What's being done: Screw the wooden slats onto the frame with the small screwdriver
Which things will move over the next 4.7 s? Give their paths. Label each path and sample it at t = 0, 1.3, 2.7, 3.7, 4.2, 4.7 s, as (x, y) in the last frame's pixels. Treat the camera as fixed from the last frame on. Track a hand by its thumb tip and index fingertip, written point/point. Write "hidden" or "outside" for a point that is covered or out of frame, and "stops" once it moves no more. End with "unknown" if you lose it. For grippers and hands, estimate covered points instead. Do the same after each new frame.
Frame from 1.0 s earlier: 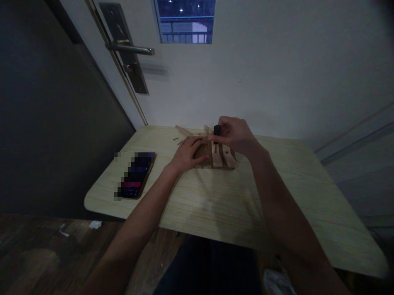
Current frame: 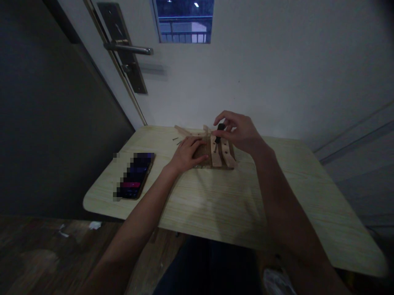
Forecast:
right hand: (210, 133)/(215, 128) (212, 129)/(209, 128) (214, 125)/(220, 132) (208, 131)/(225, 133) (219, 132)/(213, 129) (213, 133)/(220, 133)

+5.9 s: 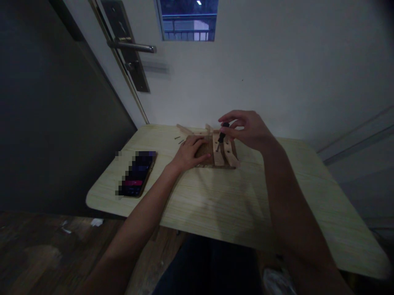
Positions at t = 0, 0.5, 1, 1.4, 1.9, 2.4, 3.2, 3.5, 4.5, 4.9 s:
small black screwdriver: (223, 134) (224, 133) (222, 133) (222, 132) (221, 132) (219, 133) (224, 134) (222, 133) (222, 134) (229, 125)
right hand: (219, 130)/(219, 125) (218, 130)/(228, 128) (216, 133)/(221, 130) (210, 134)/(219, 127) (213, 135)/(219, 132) (214, 134)/(215, 129) (206, 132)/(225, 130) (214, 134)/(217, 129) (213, 139)/(225, 136) (213, 125)/(229, 129)

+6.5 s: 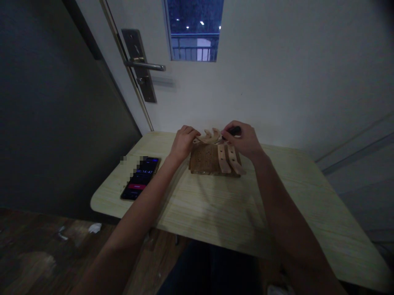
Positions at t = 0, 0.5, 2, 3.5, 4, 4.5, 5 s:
small black screwdriver: (233, 132) (232, 131) (227, 134) stops
curved wooden slat: (206, 138) (211, 148) (211, 157) stops
left hand: (195, 137)/(200, 137) (209, 158)/(210, 153) (211, 158)/(213, 148) (213, 159)/(213, 146) (208, 158)/(214, 148) (212, 163)/(212, 147) (211, 161)/(214, 145)
right hand: (221, 132)/(225, 135) (220, 130)/(226, 132) (217, 137)/(222, 137) (213, 138)/(220, 140) stops

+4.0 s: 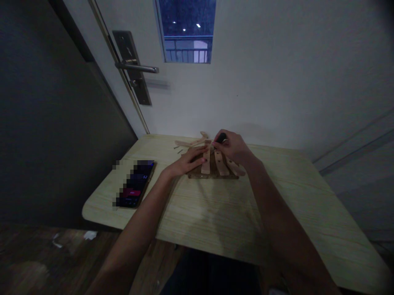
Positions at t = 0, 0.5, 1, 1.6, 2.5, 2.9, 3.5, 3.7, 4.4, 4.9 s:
left hand: (205, 162)/(210, 151) (209, 167)/(209, 150) (208, 164)/(210, 148) (207, 159)/(208, 149) (209, 163)/(209, 154) (208, 162)/(208, 153) (181, 155)/(181, 157) (185, 149)/(186, 150) (202, 149)/(205, 148) (200, 147)/(203, 147)
right hand: (211, 144)/(216, 144) (210, 143)/(217, 144) (208, 142)/(218, 144) (213, 140)/(220, 141) (211, 142)/(220, 142) (212, 142)/(220, 143) (211, 143)/(219, 143) (212, 143)/(220, 144) (213, 143)/(220, 142) (215, 144)/(222, 138)

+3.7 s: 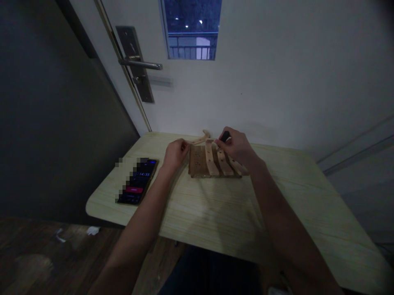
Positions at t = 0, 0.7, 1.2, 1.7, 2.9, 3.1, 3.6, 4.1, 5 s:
left hand: (187, 147)/(188, 148) (204, 147)/(208, 147) (203, 145)/(205, 146) (208, 146)/(211, 147) (209, 149)/(211, 149) (209, 150)/(211, 149) (209, 150)/(211, 149) (210, 157)/(210, 150) (211, 158)/(211, 151)
right hand: (214, 141)/(222, 142) (216, 141)/(223, 141) (217, 142)/(225, 136) (217, 141)/(225, 137) (216, 143)/(224, 137) (216, 142)/(223, 138) (216, 142)/(224, 137) (217, 134)/(224, 129) (214, 137)/(218, 128)

